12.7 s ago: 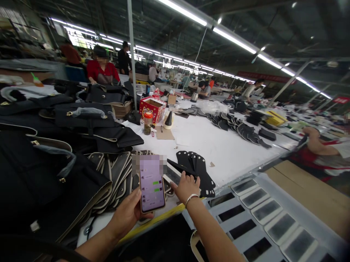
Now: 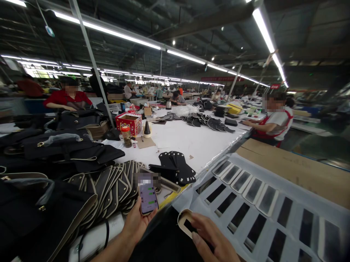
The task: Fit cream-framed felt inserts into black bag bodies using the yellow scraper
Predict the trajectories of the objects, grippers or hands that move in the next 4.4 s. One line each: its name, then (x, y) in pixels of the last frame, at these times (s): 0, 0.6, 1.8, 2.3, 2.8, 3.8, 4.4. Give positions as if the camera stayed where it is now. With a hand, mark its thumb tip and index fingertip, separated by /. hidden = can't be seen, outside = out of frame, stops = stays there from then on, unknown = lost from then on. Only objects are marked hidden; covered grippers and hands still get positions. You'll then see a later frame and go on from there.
black insert with cream-framed felt base: (164, 179) (157, 168) (224, 203) (248, 210) (259, 214) (230, 222) (225, 233)
smartphone: (147, 193) (149, 202) (160, 185) stops
black bag body with tan rim: hidden (184, 223) (184, 223) (184, 223) (184, 223) (221, 256) (212, 259)
left hand: (144, 198)/(147, 196) (145, 203)/(148, 202) (182, 217)/(178, 195) (231, 209)/(228, 208) (243, 221)/(239, 220) (196, 220)/(196, 215) (193, 228)/(192, 226)

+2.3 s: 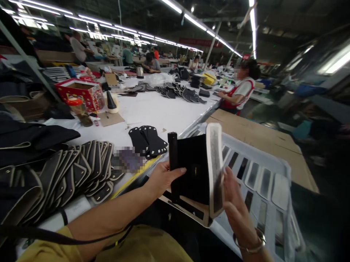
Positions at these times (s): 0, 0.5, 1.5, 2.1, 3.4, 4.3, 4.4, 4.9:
black insert with cream-framed felt base: (198, 169) (204, 170) (187, 182) (185, 190) (177, 195) (173, 198) stops
black bag body with tan rim: (183, 215) (183, 215) (174, 213) (174, 214) (168, 216) stops
left hand: (187, 170)/(186, 170) (196, 178)/(194, 177) (162, 184)/(163, 180) (162, 190)/(162, 189) (151, 202)/(156, 200) (150, 203)/(155, 201) (150, 203)/(155, 202) (152, 200)/(153, 202)

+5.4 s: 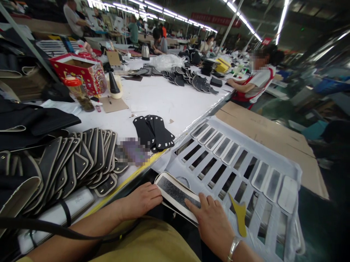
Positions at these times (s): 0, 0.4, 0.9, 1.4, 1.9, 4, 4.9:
black bag body with tan rim: (168, 214) (169, 212) (166, 210) (164, 208) (164, 208) hidden (178, 215)
left hand: (159, 201)/(160, 203) (159, 200)/(160, 202) (164, 174)/(165, 172) (163, 173)/(161, 177) (164, 169)/(161, 173) unknown

